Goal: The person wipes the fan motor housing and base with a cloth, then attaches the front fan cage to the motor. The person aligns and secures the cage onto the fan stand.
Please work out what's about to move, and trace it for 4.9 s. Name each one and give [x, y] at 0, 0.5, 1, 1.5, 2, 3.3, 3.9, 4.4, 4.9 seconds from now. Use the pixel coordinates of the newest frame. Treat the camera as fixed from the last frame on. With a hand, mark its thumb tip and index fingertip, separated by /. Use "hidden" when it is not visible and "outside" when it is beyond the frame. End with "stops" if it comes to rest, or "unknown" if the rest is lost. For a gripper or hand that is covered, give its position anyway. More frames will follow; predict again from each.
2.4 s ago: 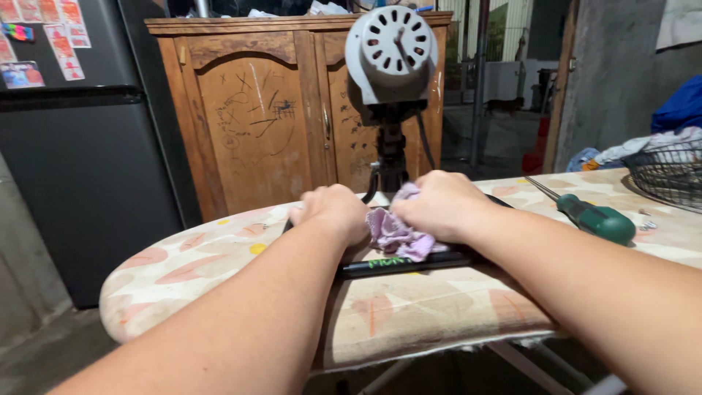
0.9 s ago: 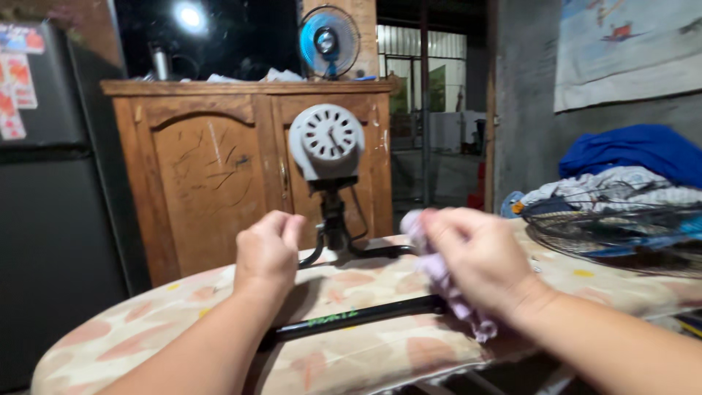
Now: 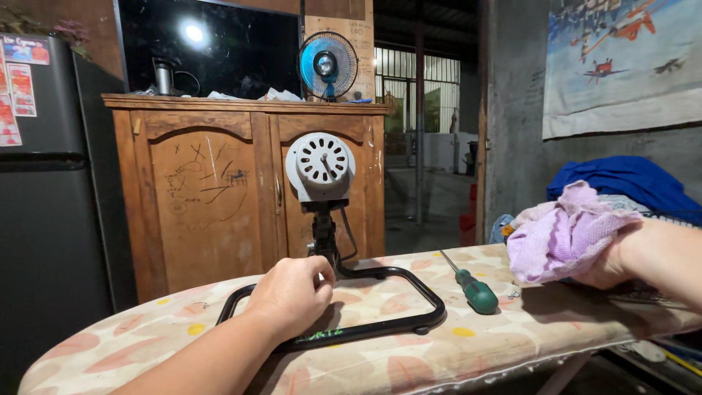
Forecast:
lilac cloth: [565, 236] [550, 225] [597, 310] outside [549, 259] [309, 262] [309, 207] [296, 192] [264, 281]
black wire fan cage with open center ring: hidden hidden [349, 153] [281, 378] [318, 353] [327, 339] [364, 304] [351, 249] [344, 266]
left hand: [323, 286]/[327, 284] [325, 281]/[326, 279] [101, 104]/[181, 146] [123, 319]/[199, 301] [204, 282]/[232, 283] [203, 320]/[231, 266] [215, 286]/[239, 213] [210, 252]/[230, 169] [204, 235]/[209, 144]
right hand: [584, 199]/[555, 217] [553, 190]/[529, 208] [475, 259]/[461, 292] [479, 372]/[468, 393] [467, 192]/[484, 249] [321, 265]/[306, 244] [341, 242]/[307, 211] [351, 225]/[311, 203] [367, 299]/[293, 277]

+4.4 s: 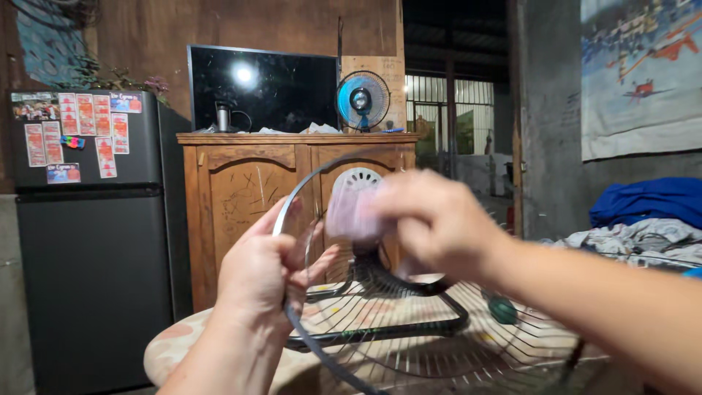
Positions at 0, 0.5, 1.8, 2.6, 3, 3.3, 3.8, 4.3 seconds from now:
lilac cloth: [360, 212] [347, 275] [375, 258] [453, 198] [387, 215] [412, 194] [387, 196] [454, 243]
black wire fan cage with open center ring: [406, 255] [402, 266] [414, 255] [442, 264] [447, 256] [422, 239] [427, 269] [391, 252]
left hand: [300, 256]/[308, 195] [298, 244]/[295, 177] [288, 238]/[295, 175] [319, 253]/[319, 181] [324, 245]/[326, 171] [313, 226]/[306, 159] [309, 237]/[308, 174] [286, 220]/[276, 160]
right hand: [402, 237]/[372, 220] [420, 290]/[367, 272] [437, 264]/[382, 258] [497, 186]/[466, 162] [412, 213]/[381, 202] [436, 194]/[418, 169] [446, 228]/[383, 205] [496, 294]/[464, 267]

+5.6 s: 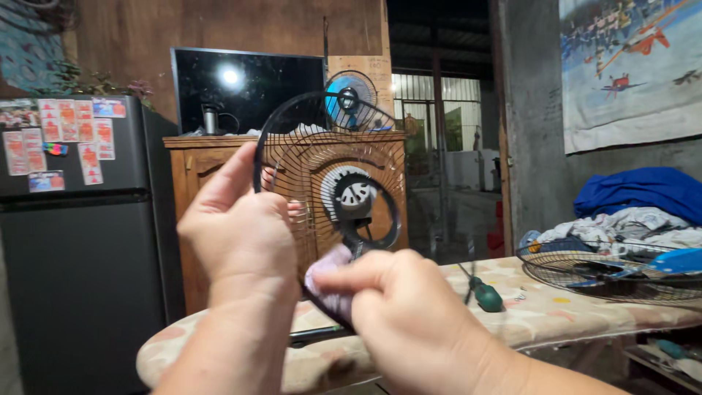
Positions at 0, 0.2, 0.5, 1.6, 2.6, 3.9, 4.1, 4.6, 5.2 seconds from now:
lilac cloth: [332, 280] [332, 274] [414, 247] [431, 272] [480, 144] [387, 142] [426, 160] [392, 257] [455, 97]
black wire fan cage with open center ring: [365, 214] [358, 204] [357, 188] [372, 223] [373, 245] [395, 257] [380, 241] [333, 162] [377, 181]
left hand: [279, 200]/[256, 140] [272, 192]/[248, 135] [270, 178]/[245, 119] [291, 212]/[273, 149] [277, 203]/[288, 141] [323, 157]/[331, 159] [287, 157]/[297, 151] [231, 170]/[210, 159] [280, 125]/[259, 111]
right hand: [363, 304]/[316, 287] [377, 304]/[331, 279] [444, 262]/[413, 247] [437, 297]/[430, 289] [486, 110]/[465, 114] [391, 153]/[394, 137] [426, 155]/[432, 142] [394, 236]/[392, 241] [448, 89]/[447, 73]

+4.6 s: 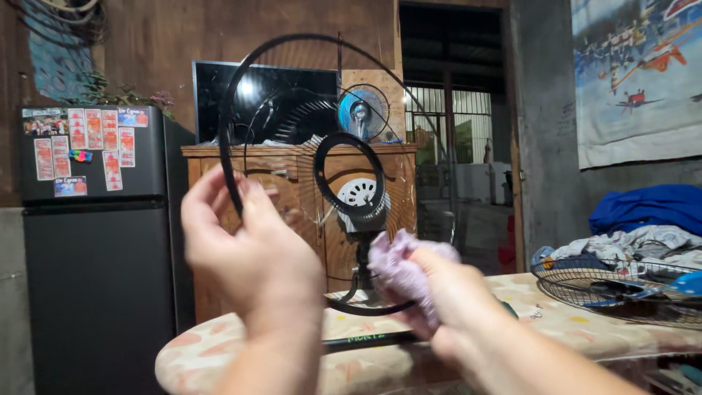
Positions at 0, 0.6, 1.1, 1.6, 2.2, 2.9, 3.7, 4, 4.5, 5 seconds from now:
lilac cloth: [406, 272] [472, 112] [391, 149] [406, 224] [462, 174] [429, 269] [464, 242] [495, 276] [499, 257] [434, 255]
black wire fan cage with open center ring: [349, 176] [393, 196] [382, 259] [327, 164] [363, 205] [348, 214] [351, 224] [358, 294] [352, 258] [371, 310]
left hand: [249, 184]/[228, 173] [297, 139]/[277, 124] [299, 169]/[308, 179] [213, 185]/[228, 190] [268, 173]/[273, 185] [243, 237]/[272, 249] [368, 345]/[400, 287] [408, 391]/[427, 357] [217, 259]/[253, 218] [267, 290]/[301, 292]
right hand: [409, 251]/[406, 257] [466, 104]/[464, 88] [396, 155]/[391, 134] [410, 212]/[402, 219] [462, 166]/[455, 162] [431, 253]/[428, 256] [455, 231]/[444, 241] [480, 247]/[464, 266] [534, 244]/[488, 228] [436, 240]/[439, 214]

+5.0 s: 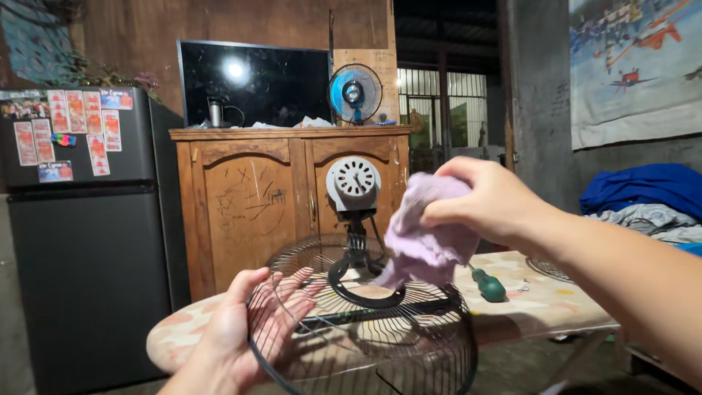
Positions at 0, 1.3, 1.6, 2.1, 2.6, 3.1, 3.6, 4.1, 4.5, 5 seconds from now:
lilac cloth: [428, 233] [318, 279] [362, 327] [363, 262] [396, 320] [338, 336] [325, 312] [388, 282] [330, 341] [413, 275]
black wire fan cage with open center ring: [366, 287] [373, 315] [378, 305] [384, 302] [379, 304] [381, 304] [380, 306] [378, 302] [381, 308] [375, 303]
left hand: [263, 269]/[297, 271] [301, 279]/[301, 292] [298, 277]/[301, 294] [307, 278]/[310, 288] [306, 276]/[306, 290] [309, 275]/[302, 293] [306, 275]/[295, 298] [306, 277]/[295, 299] [306, 274]/[281, 299] [300, 277]/[302, 291]
right hand: [429, 218]/[433, 193] [309, 296]/[304, 277] [375, 350]/[341, 330] [366, 271]/[351, 253] [383, 332]/[384, 314] [346, 353]/[328, 337] [329, 328]/[310, 309] [395, 300]/[364, 293] [343, 358]/[320, 342] [403, 294]/[396, 275]

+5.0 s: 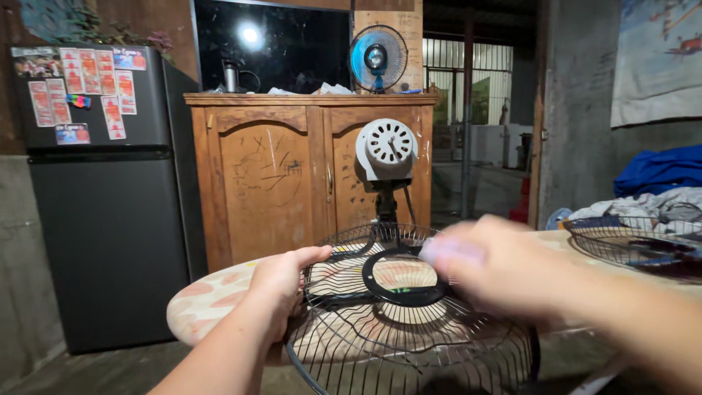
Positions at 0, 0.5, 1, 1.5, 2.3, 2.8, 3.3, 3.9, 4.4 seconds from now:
lilac cloth: [452, 251] [458, 226] [411, 205] [301, 247] [500, 294] [490, 349] [511, 311] [583, 304] [509, 242]
black wire fan cage with open center ring: [406, 280] [409, 280] [403, 279] [394, 291] [407, 283] [336, 282] [386, 278] [415, 283] [421, 283]
left hand: [323, 247]/[325, 262] [333, 245]/[321, 264] [319, 238]/[328, 259] [266, 214]/[304, 260] [325, 246]/[333, 264] [262, 280]/[280, 317] [351, 295]/[317, 269] [351, 319]/[354, 259] [357, 305]/[355, 270]
right hand: [440, 272]/[431, 251] [442, 224]/[442, 217] [407, 214]/[412, 201] [294, 263]/[290, 248] [500, 306]/[473, 281] [510, 355]/[499, 310] [510, 252]/[483, 263] [542, 266]/[541, 265] [521, 257]/[495, 251]

